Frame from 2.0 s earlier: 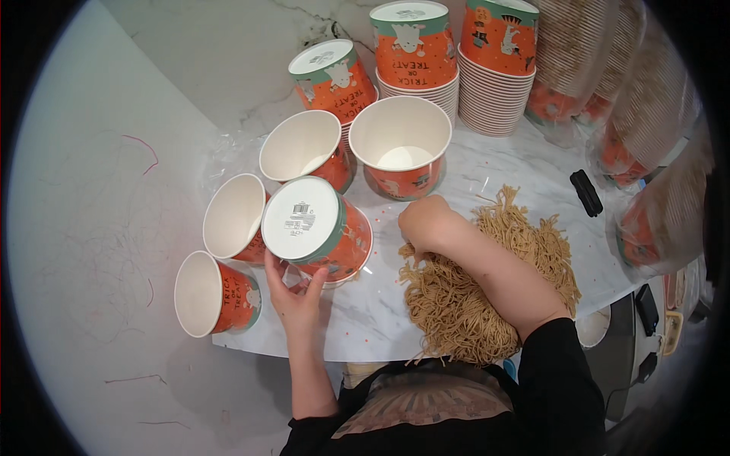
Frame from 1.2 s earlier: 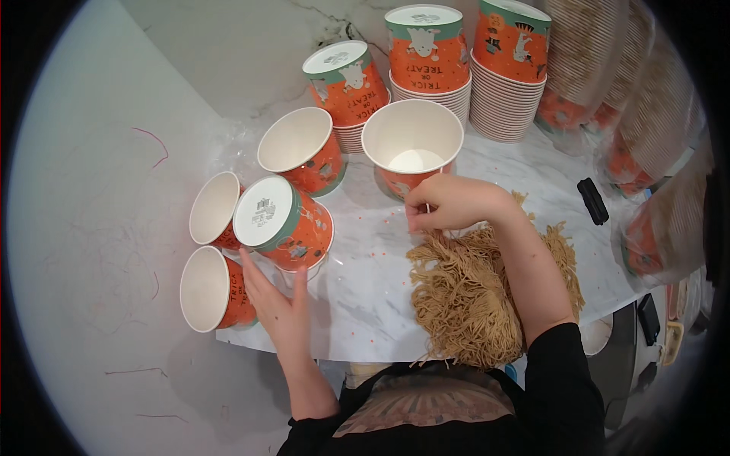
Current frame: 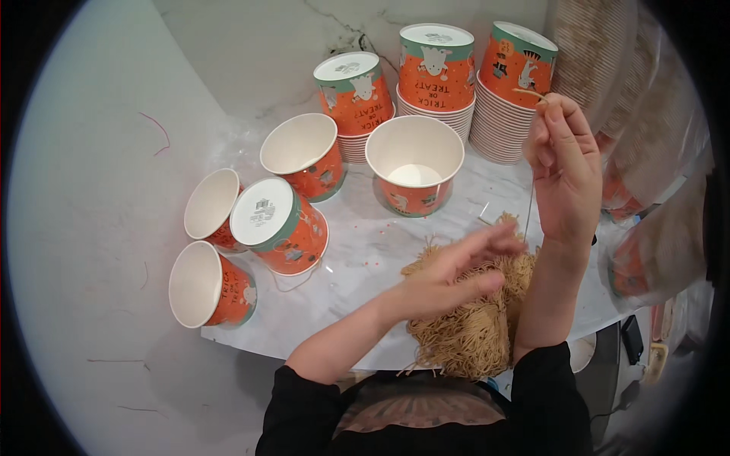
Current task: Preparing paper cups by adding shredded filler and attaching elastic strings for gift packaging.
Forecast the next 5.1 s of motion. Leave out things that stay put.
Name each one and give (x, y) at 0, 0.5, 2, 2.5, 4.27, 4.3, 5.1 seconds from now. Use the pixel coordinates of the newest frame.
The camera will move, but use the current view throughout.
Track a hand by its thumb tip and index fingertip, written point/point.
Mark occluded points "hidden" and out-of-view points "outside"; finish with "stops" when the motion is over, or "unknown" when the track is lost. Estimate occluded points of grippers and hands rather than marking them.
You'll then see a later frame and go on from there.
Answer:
orange Halloween paper cup: (414, 165) (414, 165) (361, 213) (365, 216) (354, 222) (353, 221) (335, 229)
strand of tan twine: (532, 188) (534, 176) (400, 236) (368, 245) (368, 234) (368, 234) (351, 252)
left hand: (494, 272)/(508, 224) (388, 255)/(396, 242) (383, 265)/(350, 212) (365, 252)/(360, 235) (348, 242)/(351, 222) (348, 242)/(353, 223) (335, 262)/(338, 256)
right hand: (557, 109)/(540, 100) (542, 114)/(531, 108) (392, 239)/(392, 228) (382, 248)/(386, 237) (370, 236)/(374, 226) (370, 237)/(374, 227) (365, 256)/(361, 237)

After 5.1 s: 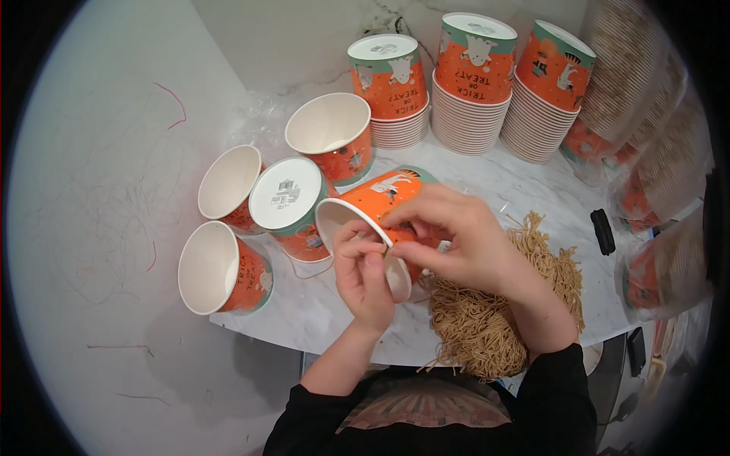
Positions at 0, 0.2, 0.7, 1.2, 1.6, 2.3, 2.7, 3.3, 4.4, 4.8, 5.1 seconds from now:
orange Halloween paper cup: (379, 219) (367, 203) (398, 235) (402, 331) (393, 326) (402, 332) (408, 332) (412, 319) stops
strand of tan twine: (387, 244) (378, 248) (417, 243) (411, 262) (405, 248) (396, 251) (398, 251) (395, 241) (393, 227) (390, 227) (389, 233)
left hand: (367, 253)/(369, 246) (372, 261)/(374, 254) (392, 263)/(387, 235) (405, 262)/(419, 243) (395, 257)/(406, 251) (393, 258)/(398, 247) (400, 260)/(395, 250) (394, 241)/(389, 227) (391, 227)/(394, 214) (394, 228)/(388, 197) (392, 231)/(376, 180)
right hand: (404, 249)/(401, 229) (402, 265)/(387, 240) (431, 242)/(424, 230) (426, 261)/(416, 254) (421, 250)/(411, 239) (411, 249)/(402, 242) (407, 238)/(400, 232) (406, 231)/(401, 224) (410, 219)/(410, 212) (410, 225)/(407, 221) (405, 229)/(402, 226)

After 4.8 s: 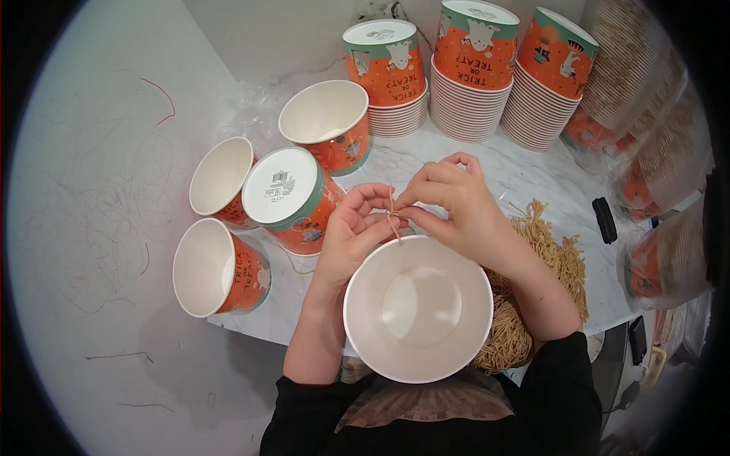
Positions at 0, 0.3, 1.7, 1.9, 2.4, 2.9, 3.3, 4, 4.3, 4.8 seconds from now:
orange Halloween paper cup: (417, 308) (416, 310) (418, 316) (419, 318) (417, 313) (420, 319) (420, 320) (419, 328) stops
strand of tan twine: (392, 218) (392, 224) (385, 239) (386, 236) (395, 229) (391, 236) (388, 239) (383, 254) (382, 256) (393, 252)
left hand: (396, 218)/(389, 187) (396, 222)/(377, 169) (367, 220)/(372, 219) (381, 236)/(372, 229) (391, 230)/(393, 210) (386, 234)/(393, 219) (379, 238)/(387, 229) (372, 247)/(374, 241) (367, 243)/(368, 242) (385, 236)/(397, 239)
right hand: (414, 215)/(411, 211) (409, 220)/(406, 216) (405, 227)/(408, 220) (405, 224)/(407, 216) (409, 219)/(411, 216) (403, 225)/(404, 225) (401, 226)/(403, 228) (397, 237)/(399, 230) (397, 242)/(399, 235) (410, 248)/(414, 241)

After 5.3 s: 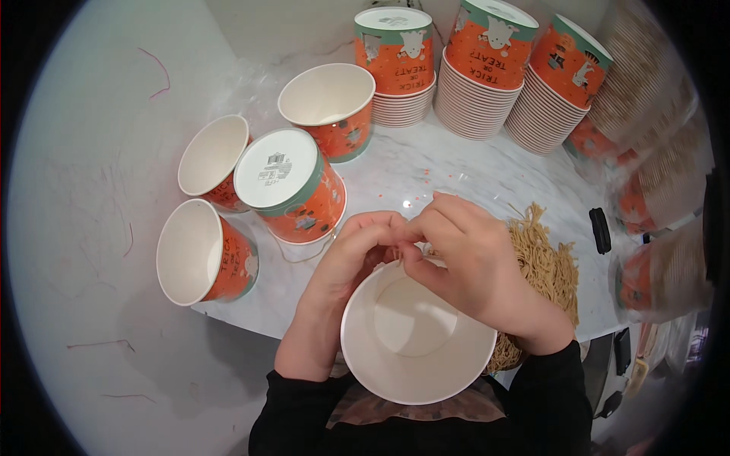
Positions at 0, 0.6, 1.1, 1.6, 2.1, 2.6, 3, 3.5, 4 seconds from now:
orange Halloween paper cup: (416, 331) (415, 320) stops
strand of tan twine: (398, 253) (400, 241) (407, 235) (406, 230) (404, 230) (401, 229) (396, 225) (393, 227) (396, 219)
left hand: (396, 230)/(402, 243) (393, 224)/(400, 228) (401, 228)/(403, 225) (390, 215)/(398, 206) (397, 229)/(400, 218) (392, 218)/(393, 216) (386, 212)/(385, 211) (382, 214)/(379, 205) (385, 211)/(391, 193)
right hand: (413, 252)/(420, 239) (418, 242)/(416, 227) (420, 233)/(416, 219) (419, 230)/(425, 221) (417, 232)/(421, 221) (415, 229)/(419, 220) (413, 238)/(417, 230) (417, 248)/(417, 240) (405, 238)/(413, 233)

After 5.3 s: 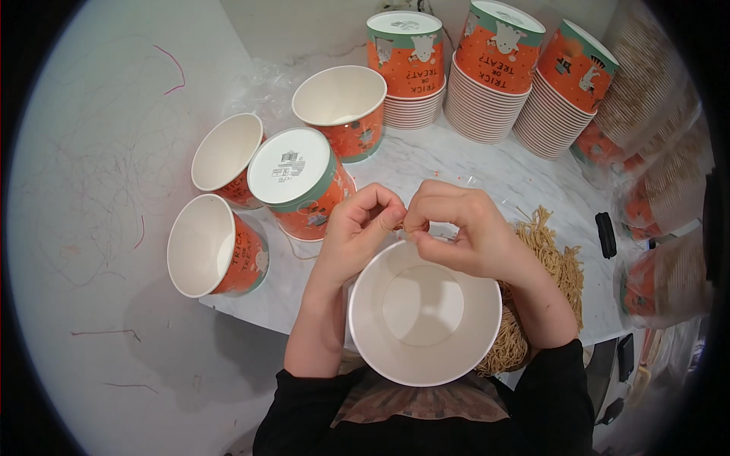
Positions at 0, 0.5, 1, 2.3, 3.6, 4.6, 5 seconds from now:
strand of tan twine: (401, 229) (413, 218) (408, 213) (382, 213) (409, 191) (498, 175) (443, 246)
left hand: (399, 209)/(399, 213) (395, 194)/(394, 178) (391, 191)/(384, 170) (360, 197)/(351, 196) (388, 205)/(382, 205) (371, 191)/(375, 180) (422, 257)/(426, 233)
right hand: (423, 238)/(422, 231) (409, 203)/(409, 212) (407, 201)/(405, 208) (405, 224)/(400, 233) (442, 154)/(423, 158) (530, 118)/(520, 100) (465, 248)/(464, 220)

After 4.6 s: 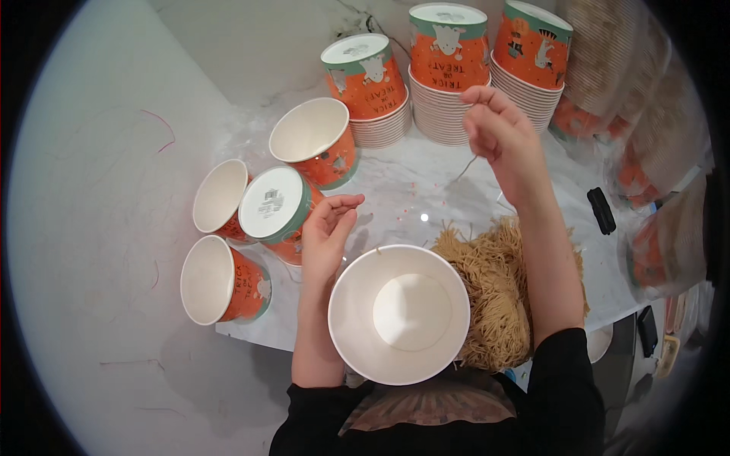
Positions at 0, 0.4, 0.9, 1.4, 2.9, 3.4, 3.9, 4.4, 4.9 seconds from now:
orange Halloween paper cup: (398, 313) (398, 313) (398, 313) (374, 268) (404, 246) (400, 248) stops
strand of tan twine: (460, 177) (395, 256) (403, 280) (409, 295) (412, 222) (406, 216) (404, 217) stops
left hand: (351, 212)/(353, 202) (383, 267)/(383, 246) (400, 350)/(398, 287) (380, 321)/(375, 287) (390, 292)/(367, 267) (362, 279)/(371, 279) (378, 283)/(383, 266) (377, 284)/(372, 270) (375, 280)/(383, 261)
right hand: (480, 113)/(468, 98) (412, 255)/(404, 230) (413, 271)/(411, 265) (433, 290)/(438, 280) (401, 308)/(399, 291) (401, 272)/(402, 261) (400, 276)/(400, 268) unknown

